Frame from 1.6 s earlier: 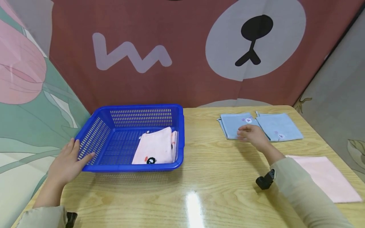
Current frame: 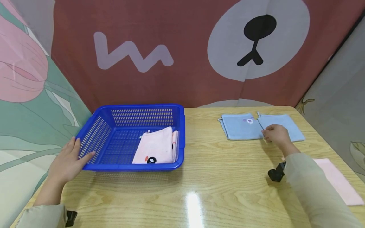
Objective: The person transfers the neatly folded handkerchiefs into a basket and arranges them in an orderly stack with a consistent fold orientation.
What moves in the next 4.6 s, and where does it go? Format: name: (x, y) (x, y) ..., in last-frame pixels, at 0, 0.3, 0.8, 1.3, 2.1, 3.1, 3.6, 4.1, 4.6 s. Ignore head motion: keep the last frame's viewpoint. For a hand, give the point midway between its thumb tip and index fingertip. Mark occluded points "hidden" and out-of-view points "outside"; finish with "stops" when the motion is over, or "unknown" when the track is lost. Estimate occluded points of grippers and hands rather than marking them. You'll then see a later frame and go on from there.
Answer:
folded blue handkerchief with bear motif: (241, 127) (241, 127) (241, 126) (240, 126) (237, 125) (233, 123) (232, 123) (231, 121) (230, 118)
right hand: (266, 130) (263, 131) (261, 132) (257, 133) (253, 125) (250, 123) (249, 121) (247, 120) (247, 118)

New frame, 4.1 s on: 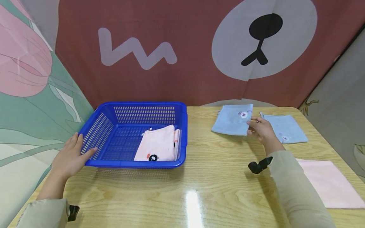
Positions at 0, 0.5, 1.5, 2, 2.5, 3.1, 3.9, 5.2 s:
folded blue handkerchief with bear motif: (234, 120) (233, 118) (228, 115) (226, 113) (222, 111) (215, 110) (202, 113) (185, 120)
right hand: (250, 120) (250, 118) (246, 115) (243, 112) (241, 111) (236, 110) (223, 112) (204, 117)

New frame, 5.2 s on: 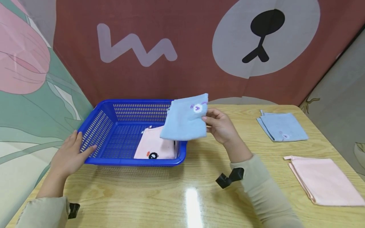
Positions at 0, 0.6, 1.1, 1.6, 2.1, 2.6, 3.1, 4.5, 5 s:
folded blue handkerchief with bear motif: (185, 118) (178, 122) (170, 124) (164, 128) (158, 129) (153, 130) (150, 133) (158, 141) (158, 141)
right hand: (204, 116) (195, 118) (186, 120) (179, 122) (173, 122) (166, 123) (160, 125) (176, 133) (184, 133)

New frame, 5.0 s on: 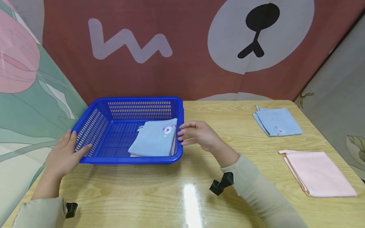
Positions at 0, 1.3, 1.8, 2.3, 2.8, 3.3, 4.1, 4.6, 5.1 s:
right hand: (181, 130) (209, 132) (226, 130) (245, 133) (255, 137) (271, 141) (290, 148) (303, 150) (309, 151)

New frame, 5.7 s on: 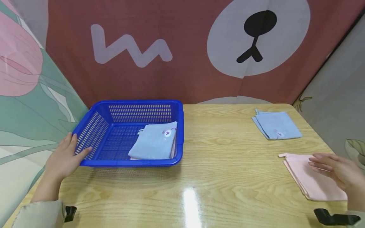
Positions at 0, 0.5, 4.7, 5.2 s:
right hand: (318, 156) (325, 159) unknown

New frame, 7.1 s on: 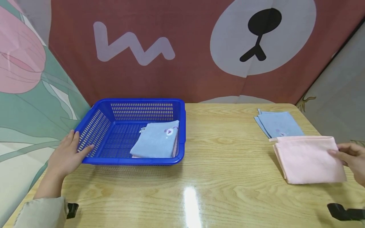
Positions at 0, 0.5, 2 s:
folded pink handkerchief: (310, 160) (306, 153) (287, 148)
right hand: (334, 150) (332, 146) (313, 141)

